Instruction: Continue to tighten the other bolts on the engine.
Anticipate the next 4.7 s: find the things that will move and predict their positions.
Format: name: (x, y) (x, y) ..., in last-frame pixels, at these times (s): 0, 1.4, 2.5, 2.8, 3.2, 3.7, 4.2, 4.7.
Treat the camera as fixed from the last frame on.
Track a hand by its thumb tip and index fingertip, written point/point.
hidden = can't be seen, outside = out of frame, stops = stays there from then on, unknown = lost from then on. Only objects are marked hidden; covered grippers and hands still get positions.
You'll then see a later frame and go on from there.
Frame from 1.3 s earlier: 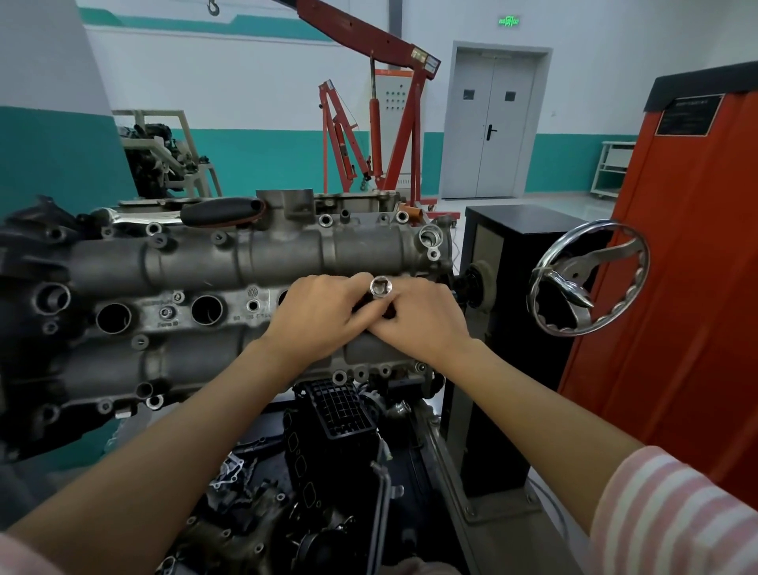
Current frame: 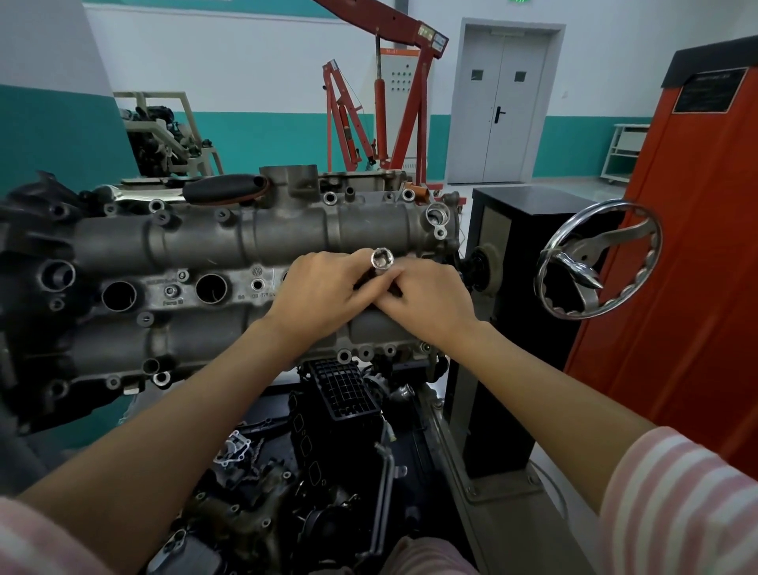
left hand: (393, 266)/(366, 284) (393, 266)/(361, 278) (400, 268)/(368, 278) (390, 263)/(367, 266) (397, 268)/(357, 285) (388, 263)/(366, 273) (394, 266)/(366, 267) (394, 265)/(357, 282)
right hand: (364, 279)/(375, 288) (368, 277)/(387, 282) (369, 279)/(379, 287) (368, 275)/(386, 262) (370, 275)/(384, 275) (366, 278)/(385, 287) (369, 278)/(385, 274) (368, 277)/(382, 286)

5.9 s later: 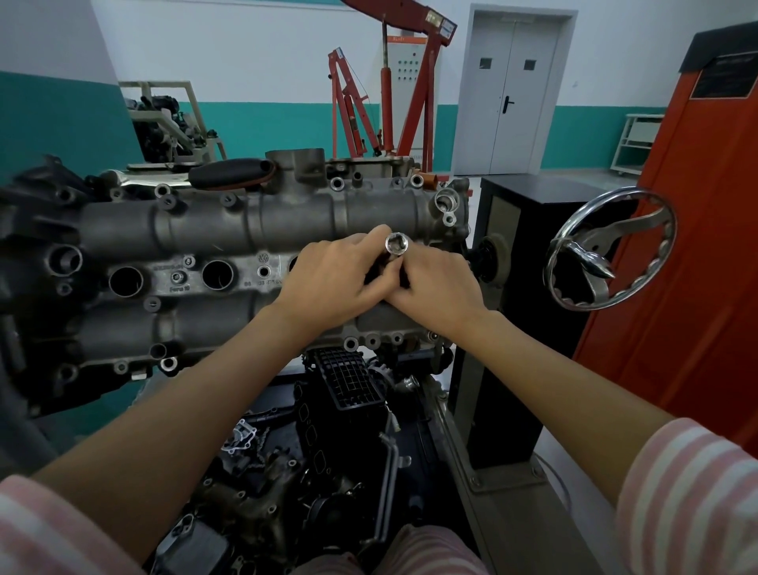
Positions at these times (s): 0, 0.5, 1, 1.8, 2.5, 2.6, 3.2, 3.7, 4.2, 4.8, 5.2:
left hand: (400, 254)/(375, 259) (403, 256)/(374, 259) (408, 255)/(367, 277) (405, 255)/(371, 270) (407, 254)/(374, 266) (403, 252)/(374, 262) (406, 254)/(372, 269) (403, 254)/(361, 281) (405, 251)/(370, 268) (400, 255)/(373, 262) (404, 254)/(367, 273)
right hand: (374, 267)/(393, 265) (378, 270)/(393, 279) (376, 269)/(386, 279) (374, 267)/(391, 272) (378, 268)/(393, 275) (375, 267)/(394, 267) (376, 266)/(391, 271) (371, 269)/(386, 277) (371, 264)/(387, 257) (376, 266)/(394, 261) (380, 270)/(386, 276)

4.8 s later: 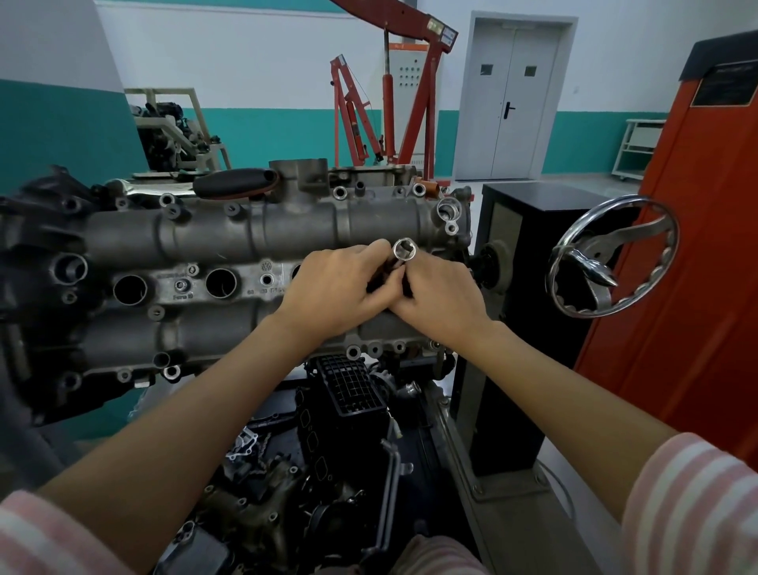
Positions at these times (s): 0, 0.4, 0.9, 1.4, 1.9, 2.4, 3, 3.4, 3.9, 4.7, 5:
left hand: (403, 263)/(376, 270) (406, 263)/(369, 281) (408, 261)/(377, 274) (405, 260)/(372, 275) (404, 260)/(374, 272) (401, 259)/(373, 267) (401, 260)/(376, 267) (408, 261)/(369, 283) (405, 259)/(364, 284) (409, 263)/(372, 278) (401, 261)/(378, 268)
right hand: (379, 273)/(396, 269) (382, 277)/(389, 283) (376, 276)/(391, 280) (372, 277)/(393, 273) (375, 275)/(396, 267) (380, 273)/(399, 274) (378, 270)/(398, 268) (382, 278)/(397, 284) (373, 274)/(393, 272) (378, 275)/(395, 276) (375, 272)/(398, 259)

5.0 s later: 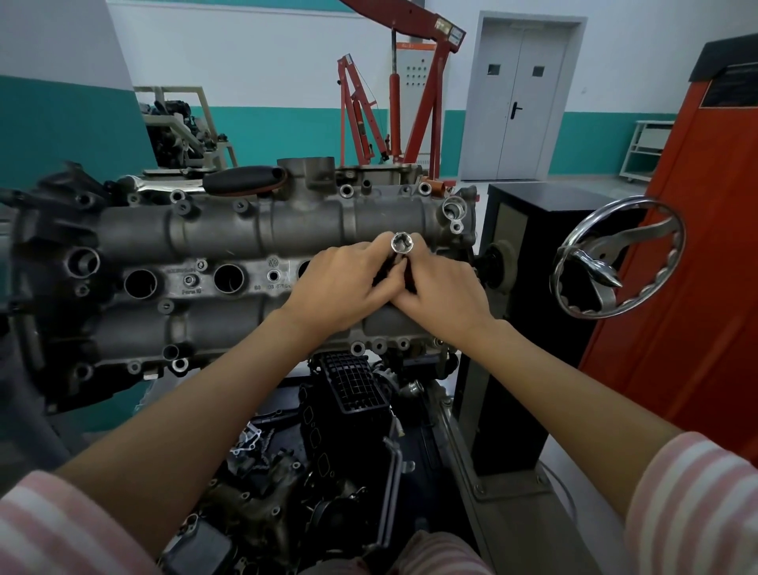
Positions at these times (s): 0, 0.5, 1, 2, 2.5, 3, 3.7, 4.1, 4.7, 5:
left hand: (406, 259)/(383, 266) (407, 261)/(379, 261) (410, 262)/(381, 265) (411, 262)/(365, 285) (411, 260)/(372, 277) (405, 258)/(375, 273) (410, 261)/(371, 281) (407, 257)/(376, 270) stops
right hand: (380, 270)/(403, 258) (383, 272)/(403, 266) (384, 271)/(399, 279) (384, 274)/(396, 286) (379, 274)/(392, 284) (378, 274)/(393, 267) (379, 275)/(391, 280) (378, 272)/(395, 260) (378, 273)/(394, 269) (382, 268)/(401, 265)

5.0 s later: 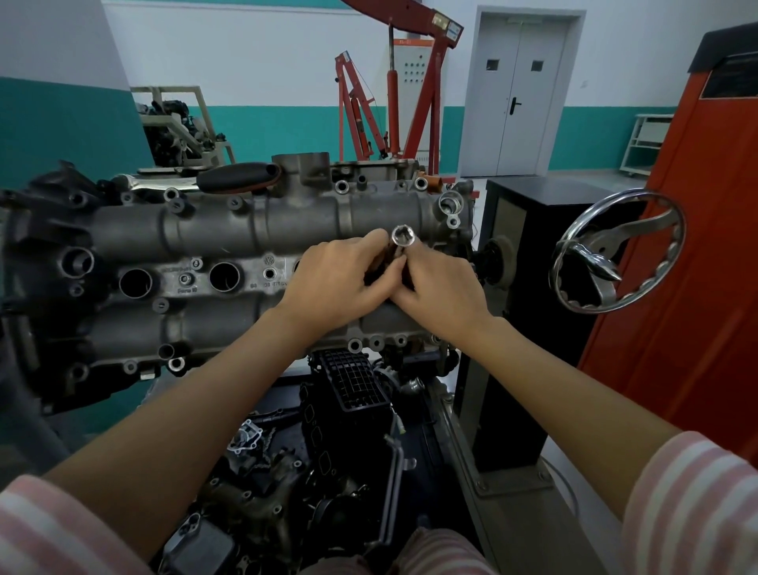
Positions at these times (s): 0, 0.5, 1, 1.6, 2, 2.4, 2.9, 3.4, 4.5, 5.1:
chrome socket extension bar: (403, 237) (407, 239) (407, 244) (402, 242) (393, 250) (402, 241) (405, 241) (397, 248) stops

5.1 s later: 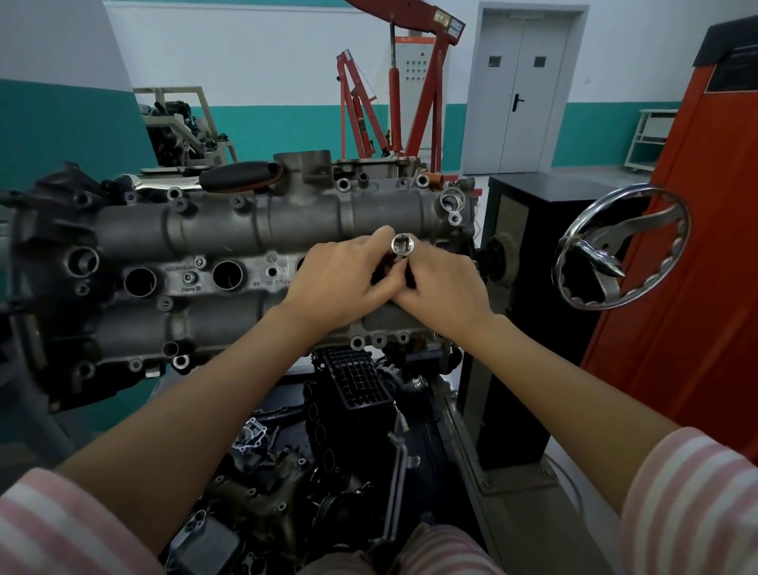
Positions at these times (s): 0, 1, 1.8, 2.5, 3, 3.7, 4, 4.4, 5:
left hand: (405, 255)/(380, 261) (407, 253)/(373, 270) (414, 254)/(371, 274) (412, 255)/(380, 266) (411, 255)/(366, 280) (412, 254)/(377, 259) (405, 251)/(379, 264) (414, 257)/(383, 262) (412, 254)/(370, 276)
right hand: (381, 269)/(400, 264) (377, 267)/(392, 265) (382, 268)/(396, 275) (382, 266)/(394, 267) (382, 265)/(398, 270) (381, 263)/(400, 268) (377, 266)/(401, 258) (386, 265)/(396, 269) (383, 267)/(395, 282)

